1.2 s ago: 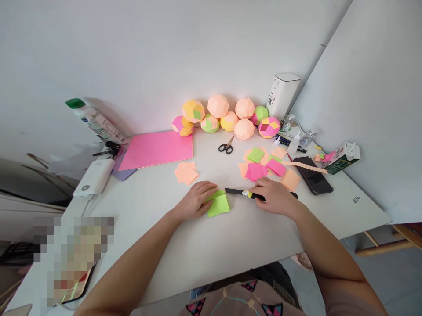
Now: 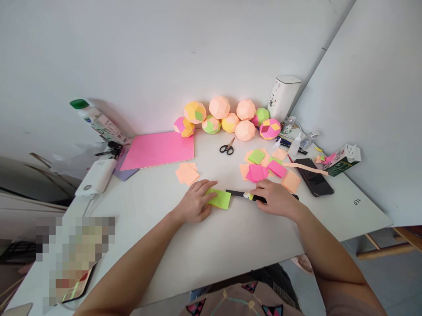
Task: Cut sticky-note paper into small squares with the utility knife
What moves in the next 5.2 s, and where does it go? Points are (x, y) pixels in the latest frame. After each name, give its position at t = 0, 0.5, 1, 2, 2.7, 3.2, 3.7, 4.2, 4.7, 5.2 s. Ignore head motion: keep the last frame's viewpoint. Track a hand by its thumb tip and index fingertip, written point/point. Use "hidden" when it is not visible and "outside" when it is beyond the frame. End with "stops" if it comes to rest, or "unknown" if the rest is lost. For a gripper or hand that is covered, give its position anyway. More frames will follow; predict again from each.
black and yellow utility knife: (253, 197) (260, 201) (249, 205) (256, 201) (249, 201) (253, 205) stops
left hand: (209, 204)/(218, 197) (211, 199)/(215, 192) (222, 208)/(217, 198) (215, 200)/(218, 197) (214, 197)/(217, 193) (211, 196)/(216, 189) (218, 205)/(217, 185) (217, 205)/(218, 187) (210, 197)/(217, 196) (216, 203)/(216, 197)
right hand: (260, 199)/(248, 195) (273, 202)/(260, 204) (260, 207)/(246, 206) (268, 203)/(254, 202) (260, 203)/(246, 200) (263, 205)/(250, 206) (262, 203)/(248, 202) (267, 204)/(252, 203) (264, 205)/(250, 205) (262, 204)/(248, 203)

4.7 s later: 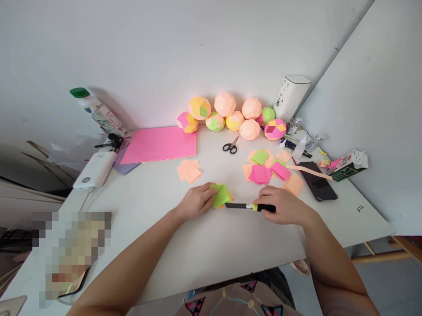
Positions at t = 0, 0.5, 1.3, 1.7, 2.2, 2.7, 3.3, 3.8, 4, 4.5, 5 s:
black and yellow utility knife: (255, 207) (255, 207) (254, 206) (254, 206) (252, 208) (250, 211) (248, 212) (248, 212) (245, 211) (247, 208) (242, 204)
left hand: (212, 197)/(219, 196) (218, 203)/(218, 197) (218, 202)/(219, 195) (215, 198)/(215, 199) (215, 198)/(215, 199) (220, 203)/(218, 200) stops
right hand: (267, 208)/(253, 207) (265, 207)/(251, 205) (265, 208)/(250, 205) (265, 208)/(250, 205) (263, 210)/(248, 208) (260, 215)/(249, 213) (257, 219)/(250, 216) (255, 218)/(249, 214) (253, 217)/(247, 213) (252, 213)/(246, 207) (249, 210)/(243, 203)

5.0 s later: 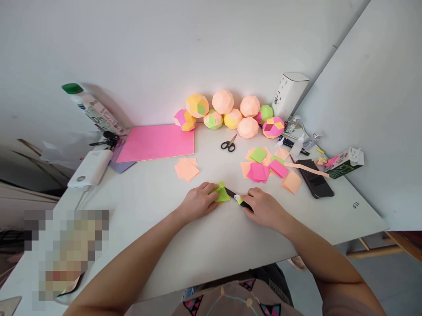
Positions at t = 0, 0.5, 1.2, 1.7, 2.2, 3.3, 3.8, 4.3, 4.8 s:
black and yellow utility knife: (241, 202) (239, 198) (244, 198) (246, 197) (249, 194) (251, 196) (250, 197) (250, 196) (255, 194)
left hand: (220, 200)/(216, 200) (219, 200)/(217, 199) (217, 197)/(218, 194) (218, 199)/(217, 195) (219, 201)/(217, 195) (214, 192)/(210, 198) (214, 192)/(213, 194) (221, 202)/(218, 195) (217, 198)/(217, 195)
right hand: (248, 207)/(242, 201) (246, 203)/(241, 197) (251, 202)/(244, 196) (254, 200)/(244, 195) (258, 198)/(248, 194) (261, 199)/(249, 195) (258, 200)/(249, 198) (259, 199)/(249, 195) (263, 197)/(252, 192)

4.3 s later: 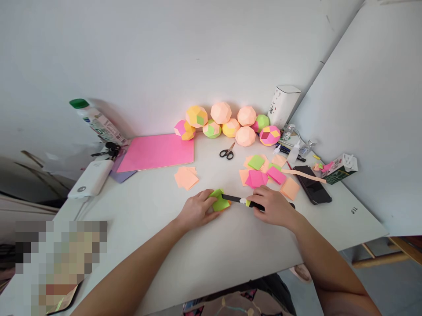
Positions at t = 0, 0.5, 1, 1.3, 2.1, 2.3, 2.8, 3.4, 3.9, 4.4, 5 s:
black and yellow utility knife: (248, 203) (253, 200) (251, 208) (252, 211) (250, 209) (250, 210) (249, 212) (243, 216) (243, 214) (244, 209) (243, 206)
left hand: (219, 210)/(216, 203) (215, 206)/(215, 203) (211, 200)/(211, 203) (208, 199)/(213, 199) (218, 208)/(216, 200) (215, 206)/(215, 201) stops
right hand: (257, 205)/(247, 202) (261, 203)/(250, 199) (262, 210)/(248, 207) (261, 212)/(248, 211) (259, 211)/(247, 209) (259, 210)/(247, 209) (259, 214)/(246, 212) (252, 221)/(243, 216) (251, 219)/(243, 213) (250, 214)/(243, 208) (249, 211)/(243, 204)

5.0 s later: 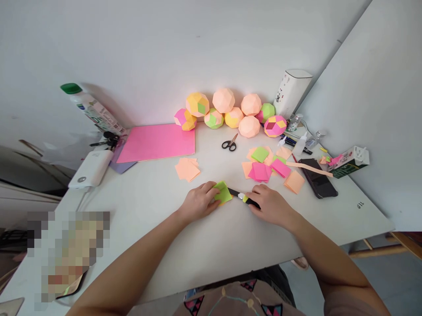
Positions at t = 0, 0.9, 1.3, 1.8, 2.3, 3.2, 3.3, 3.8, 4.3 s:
black and yellow utility knife: (246, 199) (244, 197) (242, 196) (244, 194) (248, 199) (250, 198) (253, 196) (259, 199) (258, 199)
left hand: (217, 198)/(218, 194) (217, 198)/(218, 195) (217, 198)/(218, 194) (217, 198)/(218, 194) (222, 203)/(219, 194) (212, 191)/(215, 192) (210, 192)/(215, 193) (216, 196)/(217, 194) (221, 202)/(219, 194)
right hand: (252, 204)/(246, 197) (250, 201)/(242, 192) (248, 201)/(242, 192) (249, 198)/(243, 191) (256, 201)/(246, 196) (259, 200)/(249, 197) (263, 199)/(251, 195) (269, 201)/(257, 200) (267, 201)/(255, 200)

